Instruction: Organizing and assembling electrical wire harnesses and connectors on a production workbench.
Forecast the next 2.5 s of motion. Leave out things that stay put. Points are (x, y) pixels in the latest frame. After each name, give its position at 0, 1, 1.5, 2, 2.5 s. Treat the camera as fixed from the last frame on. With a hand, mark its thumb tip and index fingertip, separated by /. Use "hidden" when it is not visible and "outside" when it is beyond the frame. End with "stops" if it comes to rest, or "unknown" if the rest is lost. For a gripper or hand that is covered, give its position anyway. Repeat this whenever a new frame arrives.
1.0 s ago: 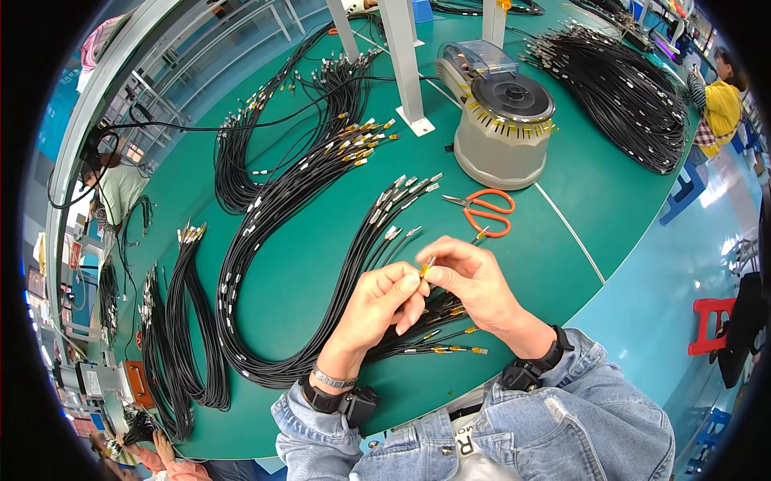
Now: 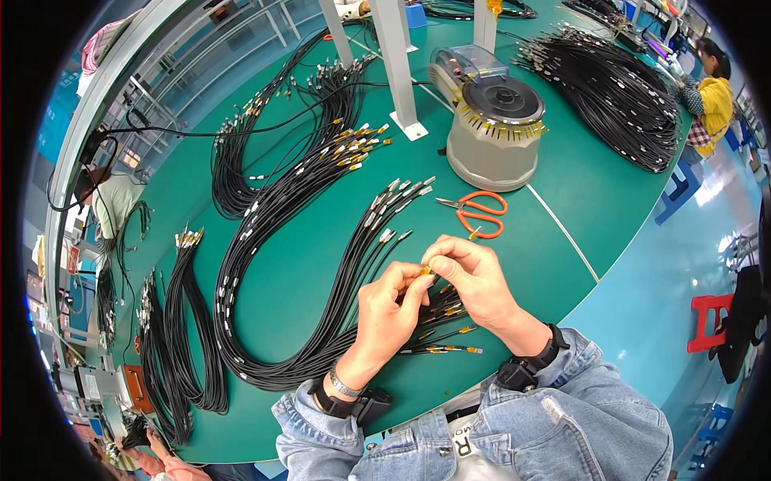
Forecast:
black cable with silver connector: (405, 236) (401, 237) (415, 253) (408, 255) (409, 259)
small piece of yellow tape: hidden (550, 114) (444, 263) (420, 269) (423, 259)
left hand: (427, 280)/(423, 277) (378, 271)/(370, 269) (400, 264)/(399, 261) (402, 271)/(398, 265) (404, 273)/(398, 268)
right hand: (435, 263)/(427, 263) (554, 113)/(547, 120) (453, 265)/(453, 271) (424, 276)/(425, 277) (428, 269)/(431, 260)

